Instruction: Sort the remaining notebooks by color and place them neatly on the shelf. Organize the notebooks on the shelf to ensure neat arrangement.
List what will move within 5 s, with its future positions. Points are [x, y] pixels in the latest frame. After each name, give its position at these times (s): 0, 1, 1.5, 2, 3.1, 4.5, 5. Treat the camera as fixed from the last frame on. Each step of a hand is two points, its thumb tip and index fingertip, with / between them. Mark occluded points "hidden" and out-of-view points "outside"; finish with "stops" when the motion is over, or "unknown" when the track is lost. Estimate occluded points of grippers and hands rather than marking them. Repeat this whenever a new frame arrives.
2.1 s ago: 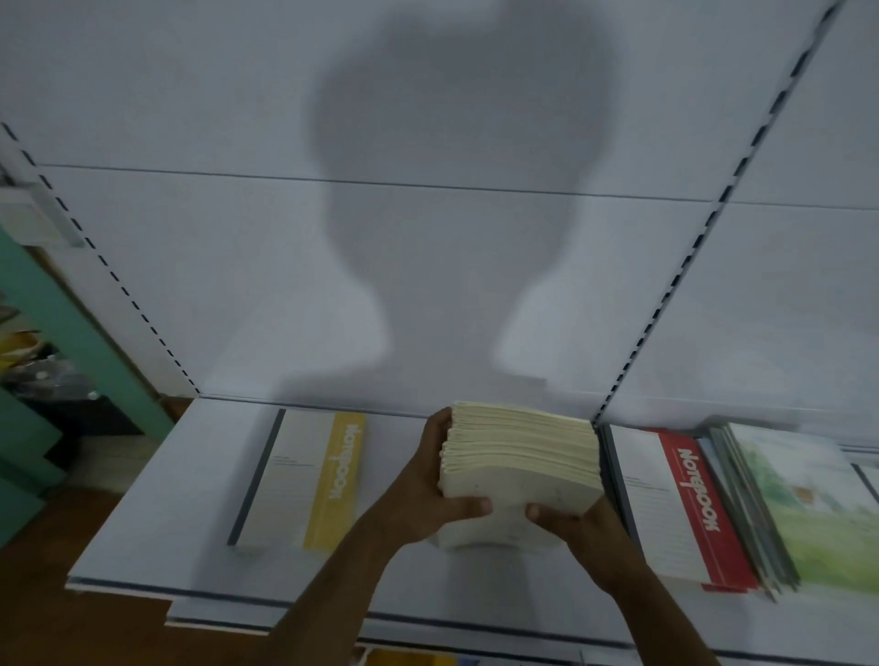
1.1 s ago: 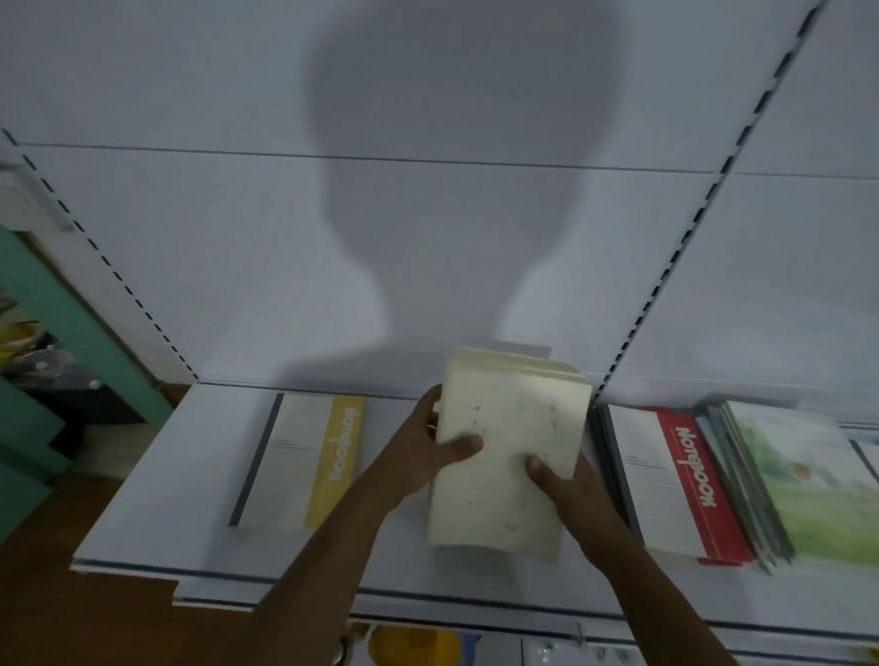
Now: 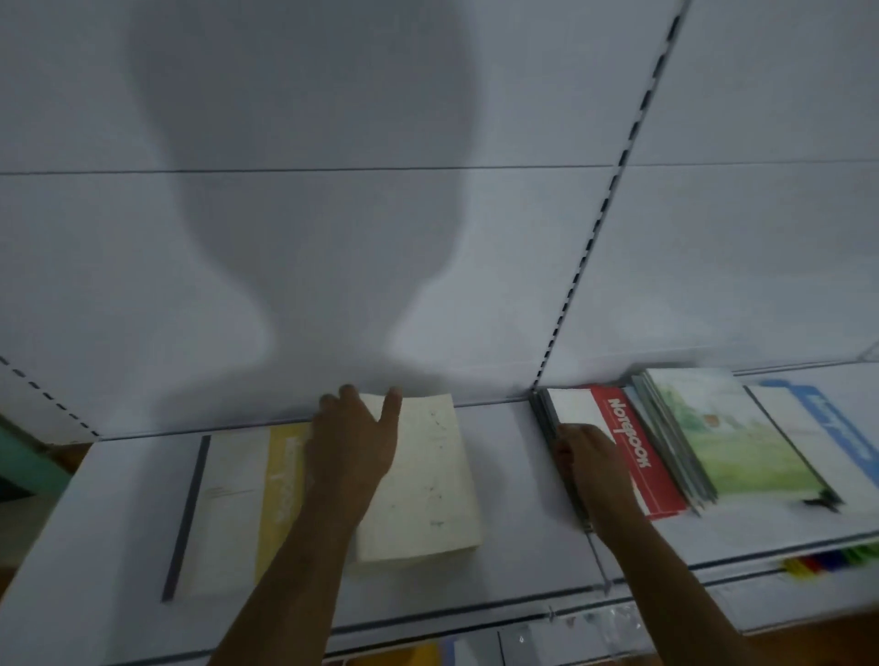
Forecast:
stack of red-striped notebooks: [613, 453] [636, 435] [633, 441] [623, 443] [566, 466] [548, 466] [548, 466]
left hand: [395, 384]/[352, 391] [606, 431]/[585, 408] [621, 427]/[576, 383] [620, 431]/[576, 404] [541, 441]/[533, 445] [733, 408]/[701, 424] [756, 424]/[703, 389]
right hand: [568, 429]/[554, 437] [622, 407]/[632, 390] [618, 447]/[617, 417] [622, 449]/[620, 425] [588, 438]/[587, 455] [736, 409]/[726, 417] [784, 424]/[754, 394]

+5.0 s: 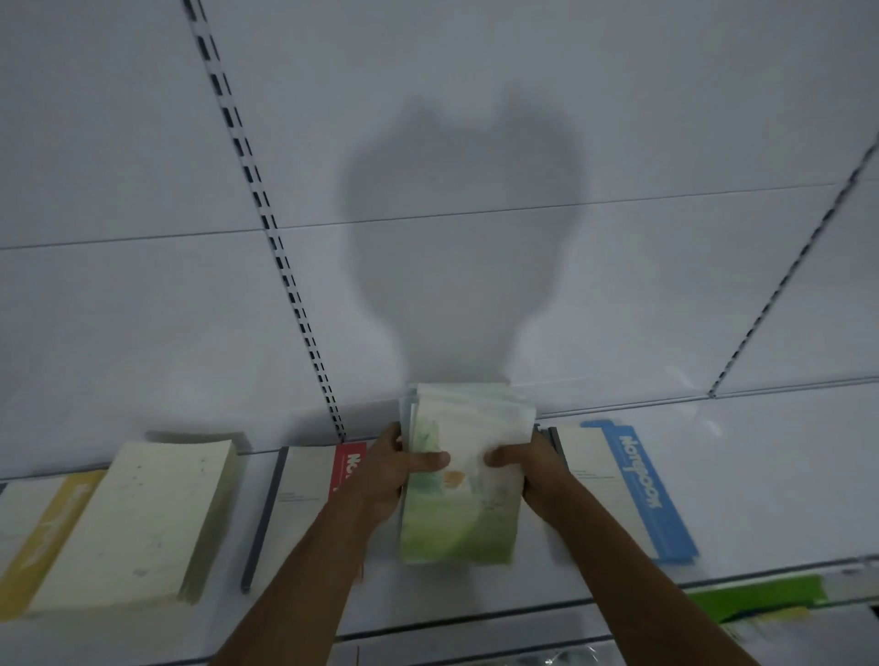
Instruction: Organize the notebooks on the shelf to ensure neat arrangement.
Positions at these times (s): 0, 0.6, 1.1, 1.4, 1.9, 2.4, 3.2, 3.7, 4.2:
stack of green landscape-cover notebooks: [464, 475] [455, 477] [455, 476] [457, 481] [437, 479] [439, 486] [437, 484] [435, 485] [443, 478]
left hand: [450, 470]/[437, 433] [435, 527]/[416, 457] [434, 521]/[408, 451] [442, 518]/[415, 459] [430, 524]/[398, 466] [426, 538]/[395, 473] [328, 440]/[385, 417] [351, 443]/[387, 426] [431, 464]/[412, 437]
right hand: [487, 470]/[477, 437] [464, 509]/[482, 447] [466, 500]/[488, 447] [460, 516]/[478, 459] [439, 512]/[454, 455] [440, 528]/[459, 469] [510, 439]/[483, 410] [504, 425]/[473, 423] [522, 386]/[471, 394]

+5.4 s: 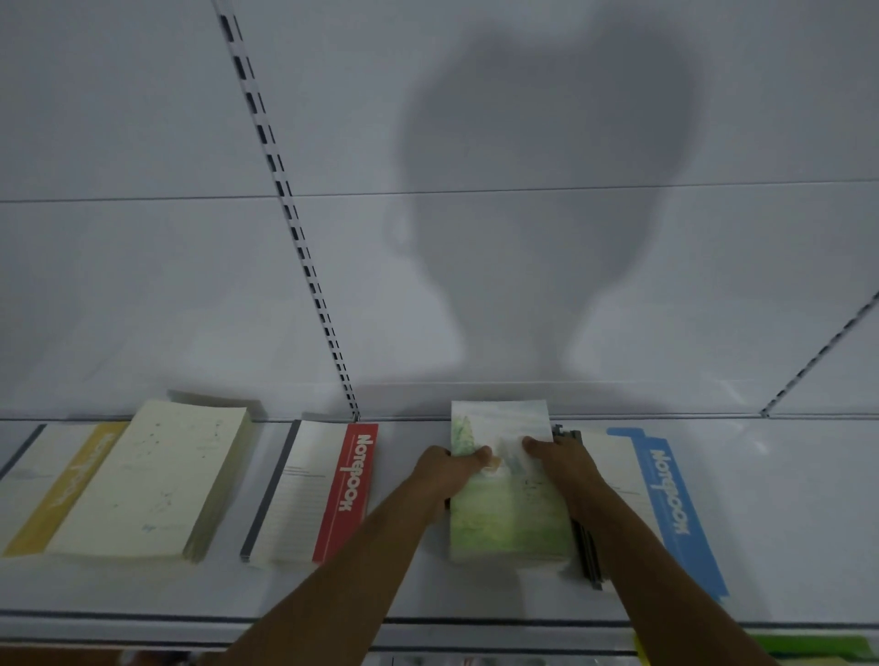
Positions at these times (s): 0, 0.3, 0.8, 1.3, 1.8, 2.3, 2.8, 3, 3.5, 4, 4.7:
stack of blue-striped notebooks: [643, 505] [643, 505] [621, 505] [625, 507] [696, 476] [722, 473] [722, 473] [726, 474] [722, 471] [720, 481] [698, 480]
left hand: [499, 450]/[481, 469] [509, 444]/[484, 465] [547, 432]/[529, 414] [581, 487]/[559, 477] [685, 457]/[646, 421] [680, 419]/[668, 410] [663, 412]/[678, 416] [655, 413]/[675, 392] [657, 411]/[687, 417] [656, 415]/[690, 425] [637, 444]/[655, 454]
right hand: [523, 438]/[526, 448] [530, 430]/[541, 434] [629, 478]/[668, 484] [631, 484]/[640, 485] [720, 491]/[693, 447] [750, 474]/[736, 418] [759, 458]/[743, 434] [767, 426]/[742, 437] [792, 420]/[746, 441] [779, 426]/[757, 447] [780, 462]/[737, 473]

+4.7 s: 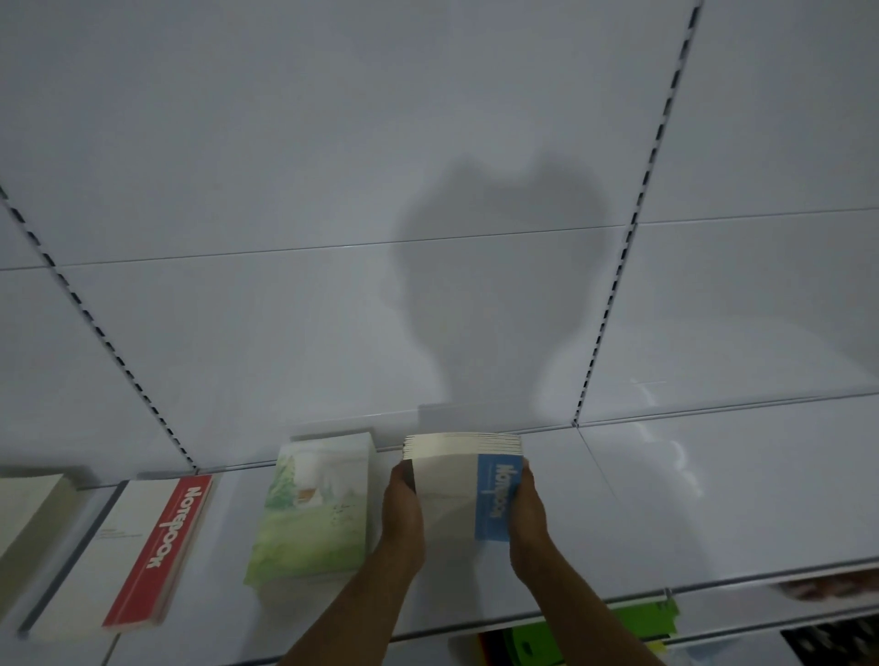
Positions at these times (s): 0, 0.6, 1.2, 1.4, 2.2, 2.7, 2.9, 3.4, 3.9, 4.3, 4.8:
stack of blue-striped notebooks: [464, 486] [486, 486] [494, 493] [496, 489] [496, 510] [502, 484] [499, 481] [492, 474] [493, 497] [492, 503] [492, 505]
left hand: [413, 460]/[438, 468] [432, 473]/[456, 473] [425, 481]/[468, 485] [416, 465]/[456, 481] [453, 486]/[458, 496] [470, 482]/[462, 467] [484, 489]/[462, 463] [460, 474]/[460, 468] [440, 498]/[450, 505] [444, 496]/[442, 496] [465, 503]/[430, 485]
right hand: [520, 460]/[487, 474] [539, 476]/[513, 483] [540, 489]/[527, 489] [557, 448]/[530, 481] [532, 481]/[530, 503] [533, 476]/[527, 468] [513, 483]/[521, 457] [517, 485]/[515, 459] [513, 493]/[514, 496] [512, 497]/[522, 493] [511, 499]/[524, 496]

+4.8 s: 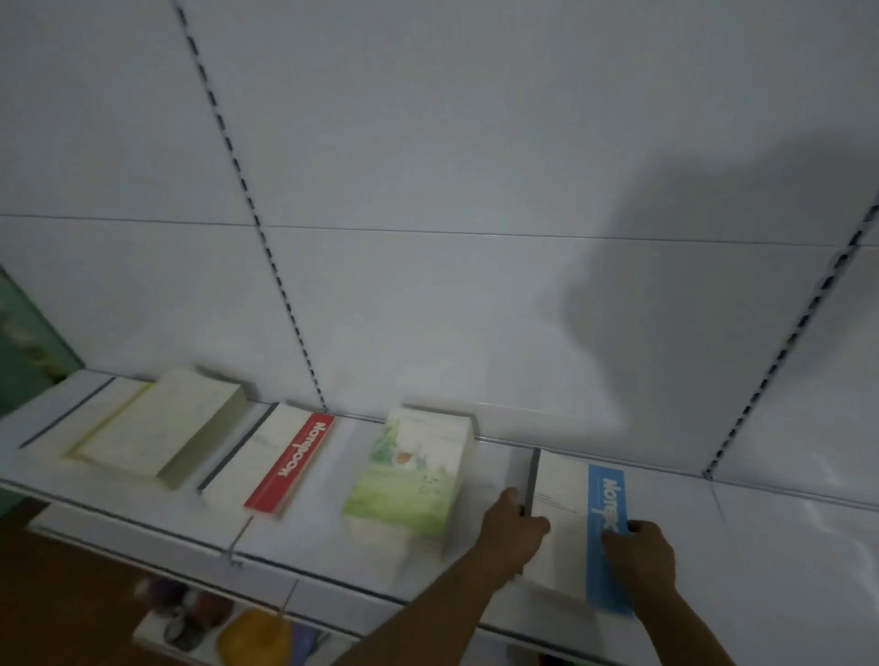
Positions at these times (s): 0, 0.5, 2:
stack of blue-striped notebooks: [577, 530] [555, 529] hidden
left hand: [548, 518]/[515, 488] [460, 458]/[470, 453] [207, 470]/[213, 468]
right hand: [601, 531]/[618, 534] [544, 462]/[566, 448] [253, 467]/[249, 479]

